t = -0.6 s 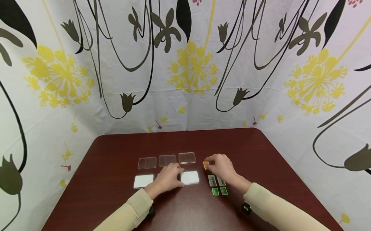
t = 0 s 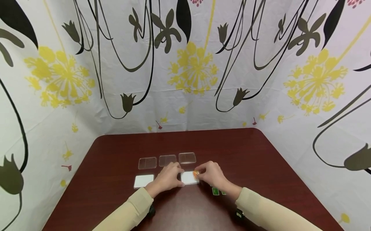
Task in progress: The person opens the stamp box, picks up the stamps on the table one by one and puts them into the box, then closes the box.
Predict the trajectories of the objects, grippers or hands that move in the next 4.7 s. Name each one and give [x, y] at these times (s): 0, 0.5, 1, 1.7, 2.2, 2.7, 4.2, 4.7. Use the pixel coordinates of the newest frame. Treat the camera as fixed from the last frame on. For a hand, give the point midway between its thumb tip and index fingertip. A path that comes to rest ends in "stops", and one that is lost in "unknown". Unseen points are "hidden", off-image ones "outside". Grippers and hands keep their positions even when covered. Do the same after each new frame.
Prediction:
right hand: [199, 173] [198, 175] [196, 176] [195, 176] [195, 176] [195, 176] [216, 163] [219, 166]

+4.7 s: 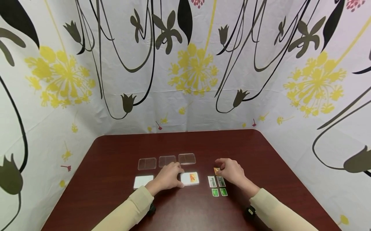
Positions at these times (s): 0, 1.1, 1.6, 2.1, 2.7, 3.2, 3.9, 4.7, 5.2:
orange and yellow stamp: [217, 171] [216, 170] [216, 168] [212, 167] [200, 171] [191, 175] [186, 178] stops
right hand: [219, 167] [218, 172] [218, 167] [215, 165] [203, 169] [194, 173] [189, 177] stops

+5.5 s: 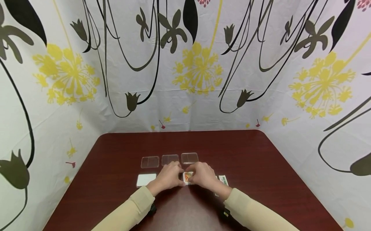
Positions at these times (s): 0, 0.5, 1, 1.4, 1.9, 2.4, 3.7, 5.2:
white stamp with dark green picture: [214, 183] [214, 183] [214, 183] [214, 183] [214, 183] [213, 181] [200, 174] [172, 178]
left hand: [189, 179] [186, 176] [176, 178] [172, 179] [170, 178] unknown
right hand: [192, 176] [197, 169] [209, 171] [214, 175] [215, 179] [216, 181] [204, 173] [177, 178]

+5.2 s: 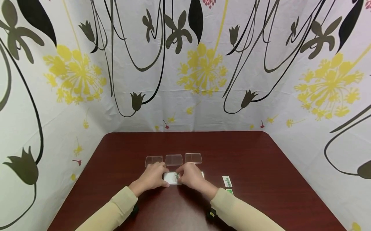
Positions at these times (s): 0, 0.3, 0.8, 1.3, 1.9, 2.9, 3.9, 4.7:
right hand: [181, 178] [180, 178] [179, 178] [179, 178] [180, 176] [202, 173] [229, 180] [228, 183]

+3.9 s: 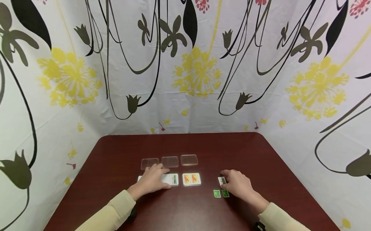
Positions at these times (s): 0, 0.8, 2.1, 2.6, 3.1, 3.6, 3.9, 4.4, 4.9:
white stamp with dark green picture: [223, 182] [221, 181] [207, 173] [192, 171] [177, 173] [165, 177] stops
left hand: [174, 179] [167, 180] stops
right hand: [225, 180] [223, 183] [211, 173] [195, 171] [180, 173] [170, 176] [168, 177] stops

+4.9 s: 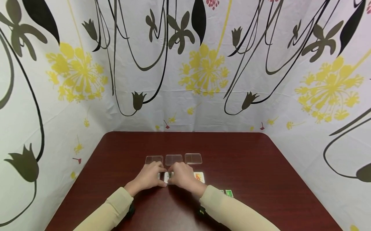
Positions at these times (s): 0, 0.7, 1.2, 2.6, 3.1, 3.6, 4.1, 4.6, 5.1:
green stamp: [229, 193] [229, 193] [229, 193] [229, 193] [229, 192] [229, 192] [230, 191] [229, 187] [223, 182]
left hand: [170, 179] [170, 179] [170, 178] [152, 178] [152, 178] [152, 178] [150, 178] [148, 178] unknown
right hand: [172, 177] [173, 176] [176, 172] [232, 189] [232, 191] [232, 193] [232, 192] [233, 187] [226, 181]

